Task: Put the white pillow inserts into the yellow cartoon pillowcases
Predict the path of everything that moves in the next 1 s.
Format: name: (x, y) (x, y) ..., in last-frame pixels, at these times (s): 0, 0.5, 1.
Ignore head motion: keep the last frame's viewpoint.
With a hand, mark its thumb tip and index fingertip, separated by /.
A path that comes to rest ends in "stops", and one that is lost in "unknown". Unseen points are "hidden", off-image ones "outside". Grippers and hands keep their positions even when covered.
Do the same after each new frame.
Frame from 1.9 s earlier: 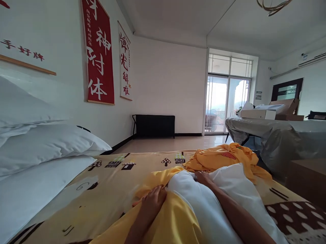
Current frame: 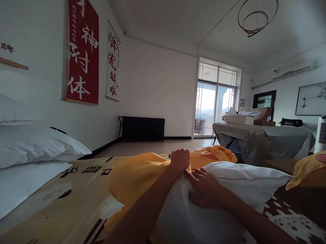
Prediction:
white pillow insert: (216, 200) (223, 198) (229, 197)
yellow cartoon pillowcase: (140, 183) (146, 184) (152, 184)

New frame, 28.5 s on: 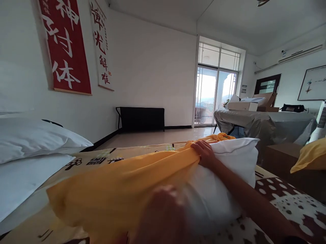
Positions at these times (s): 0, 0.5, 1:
white pillow insert: (216, 183) (224, 183) (220, 173)
yellow cartoon pillowcase: (122, 193) (132, 185) (145, 177)
right hand: (194, 152)/(190, 148) (196, 160)/(190, 159) (191, 169)/(190, 170)

